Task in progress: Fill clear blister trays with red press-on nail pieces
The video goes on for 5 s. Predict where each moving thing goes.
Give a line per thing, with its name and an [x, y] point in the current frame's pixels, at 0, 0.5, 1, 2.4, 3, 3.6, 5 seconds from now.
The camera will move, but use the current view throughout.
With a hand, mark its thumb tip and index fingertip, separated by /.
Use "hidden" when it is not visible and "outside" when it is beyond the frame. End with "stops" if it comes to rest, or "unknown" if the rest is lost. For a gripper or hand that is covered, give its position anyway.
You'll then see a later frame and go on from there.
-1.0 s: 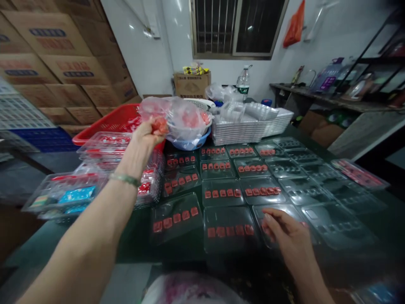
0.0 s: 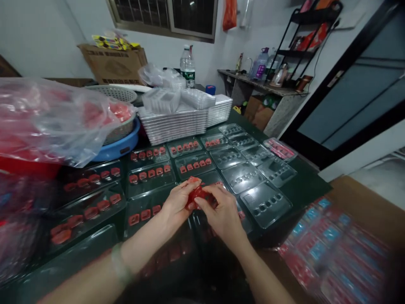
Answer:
handful of red press-on nails: [196, 193] [195, 201] [182, 210] [169, 214] [168, 219] [155, 222] [140, 218]
red press-on nail piece: hidden hidden hidden hidden [186, 203] [213, 199] [219, 156]
left hand: [201, 183]/[199, 182] [202, 189]/[199, 187] [189, 198]/[189, 197] [175, 202]/[173, 202] [175, 205]/[172, 206] [162, 209]/[156, 209] [150, 206]/[146, 205]
right hand: [202, 197]/[200, 193] [203, 206]/[203, 198] [200, 202]/[198, 195] [188, 204]/[186, 203] [188, 210]/[188, 210] [208, 200]/[207, 201] [218, 157]/[219, 156]

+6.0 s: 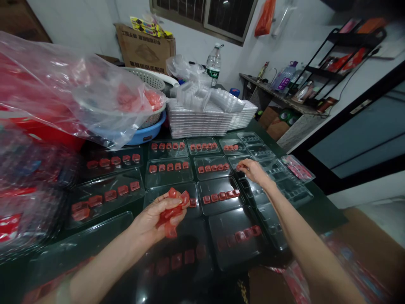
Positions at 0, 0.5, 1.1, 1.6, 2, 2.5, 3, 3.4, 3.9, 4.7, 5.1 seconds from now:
handful of red press-on nails: [173, 212] [182, 210] [197, 218] [198, 215] [184, 210] [188, 210] [191, 213] [202, 217] [200, 219] [198, 217] [205, 213]
red press-on nail piece: hidden hidden [211, 202] [232, 181] [244, 162] [242, 165] stops
red press-on nail piece: hidden hidden hidden hidden hidden hidden hidden [211, 202] [219, 202] [215, 203] [231, 185]
left hand: [181, 202]/[180, 200] [190, 198]/[189, 197] [205, 202]/[205, 201] [208, 201]/[211, 199] [194, 197]/[197, 195] [198, 198]/[200, 196] [203, 202]/[206, 196] [218, 215]/[215, 213] [214, 207]/[217, 203] [210, 203]/[210, 202] [217, 200]/[216, 203]
right hand: [241, 168]/[238, 168] [241, 169]/[237, 163] [216, 208]/[213, 202] [236, 185]/[233, 179] [246, 163]/[243, 163] [241, 164]/[241, 166] [237, 165]/[236, 156] [212, 205]/[204, 197] [224, 201]/[220, 196] [219, 207]/[215, 197] [236, 186]/[232, 181]

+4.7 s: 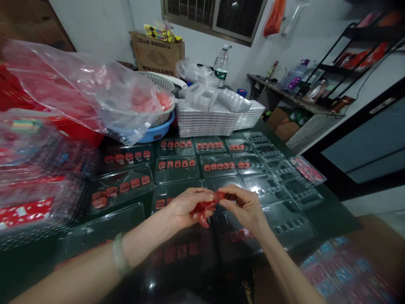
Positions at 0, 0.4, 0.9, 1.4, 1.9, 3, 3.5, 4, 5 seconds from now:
handful of red press-on nails: [203, 209] [209, 207] [195, 203] [197, 202] [201, 198] [207, 206] [206, 207] [207, 211] [213, 217]
red press-on nail piece: [219, 196] [236, 182] [253, 161] [253, 165] stops
red press-on nail piece: hidden hidden hidden hidden hidden [221, 193] [220, 197] [218, 200] [226, 206]
left hand: [215, 197]/[215, 197] [222, 195]/[220, 198] [207, 188]/[207, 190] [209, 188]/[210, 189] [210, 188]/[219, 181] [220, 190]/[217, 192] [220, 198]/[218, 194] [217, 202]/[218, 201] [226, 211]/[227, 208]
right hand: [223, 201]/[219, 192] [241, 183]/[237, 178] [255, 163]/[251, 162] [253, 165]/[251, 167] [237, 173]/[233, 164] [224, 194]/[223, 194] [223, 198]/[224, 200] [223, 210]/[220, 200] [228, 209]/[225, 203]

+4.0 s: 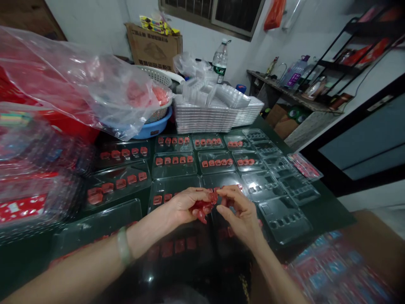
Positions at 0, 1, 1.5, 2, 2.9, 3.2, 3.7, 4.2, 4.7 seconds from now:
handful of red press-on nails: [204, 206] [210, 212] [204, 204] [195, 194] [195, 190] [197, 178] [200, 177] [204, 197] [201, 197]
red press-on nail piece: [215, 195] [223, 201] [253, 147] [244, 143] stops
red press-on nail piece: hidden hidden hidden hidden hidden hidden [209, 180] [218, 184] [214, 187]
left hand: [214, 197]/[215, 197] [222, 206]/[224, 203] [218, 188]/[216, 194] [208, 179]/[206, 185] [205, 175]/[205, 179] [201, 170]/[206, 168] [205, 166]/[208, 167] [214, 189]/[216, 185] [214, 185]/[211, 190]
right hand: [220, 206]/[217, 195] [225, 204]/[222, 198] [255, 148]/[255, 145] [244, 142]/[244, 142] [246, 139]/[247, 137] [243, 142]/[244, 141] [213, 188]/[209, 182] [224, 186]/[223, 182] [217, 192]/[214, 187]

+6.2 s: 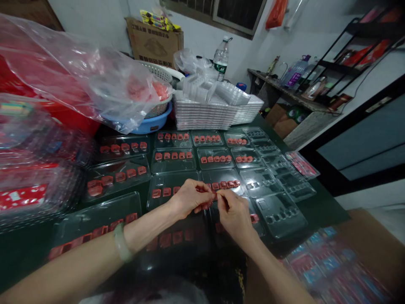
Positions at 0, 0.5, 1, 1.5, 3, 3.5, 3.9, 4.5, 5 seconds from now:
handful of red press-on nails: [202, 199] [202, 204] [206, 205] [212, 209] [202, 189] [204, 183] [208, 186] [208, 189] [206, 194]
red press-on nail piece: [215, 194] [214, 196] [223, 199] [225, 201] [254, 158] stops
left hand: [216, 196]/[213, 197] [212, 199]/[212, 198] [219, 202]/[219, 201] [226, 205]/[225, 202] [211, 178]/[213, 180] [213, 173]/[214, 172] [216, 176]/[219, 176] [223, 181]/[218, 184] [221, 188]/[219, 190]
right hand: [221, 197]/[216, 197] [223, 200]/[216, 192] [226, 203]/[221, 193] [231, 203]/[224, 197] [254, 158]/[252, 160] [235, 167]/[233, 160] [226, 183]/[223, 178] [223, 187]/[220, 181] [222, 192]/[216, 193]

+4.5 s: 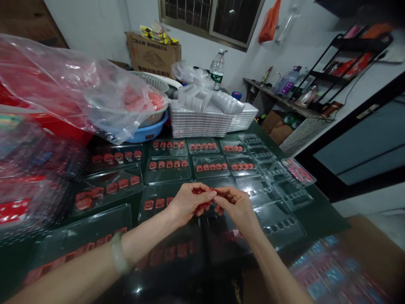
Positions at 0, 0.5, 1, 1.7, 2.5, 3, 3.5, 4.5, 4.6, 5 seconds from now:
handful of red press-on nails: [202, 201] [200, 205] [201, 208] [202, 210] [204, 200] [196, 194] [199, 191] [202, 197] [202, 198] [200, 201]
red press-on nail piece: [214, 194] [212, 199] [220, 197] [213, 201] [267, 159] [260, 161] [256, 164] stops
left hand: [217, 191]/[213, 195] [216, 199]/[213, 201] [216, 200]/[213, 202] [216, 202]/[215, 200] [216, 190]/[215, 193] [208, 184]/[207, 186] [206, 185]/[210, 179] [214, 185]/[212, 184] [215, 185]/[212, 186] [213, 191]/[211, 193]
right hand: [217, 198]/[215, 192] [217, 203]/[211, 204] [226, 198]/[222, 199] [218, 209]/[216, 196] [261, 165]/[261, 164] [256, 164]/[254, 164] [255, 166]/[257, 157] [223, 187]/[218, 186] [222, 188]/[217, 188] [217, 193]/[209, 189]

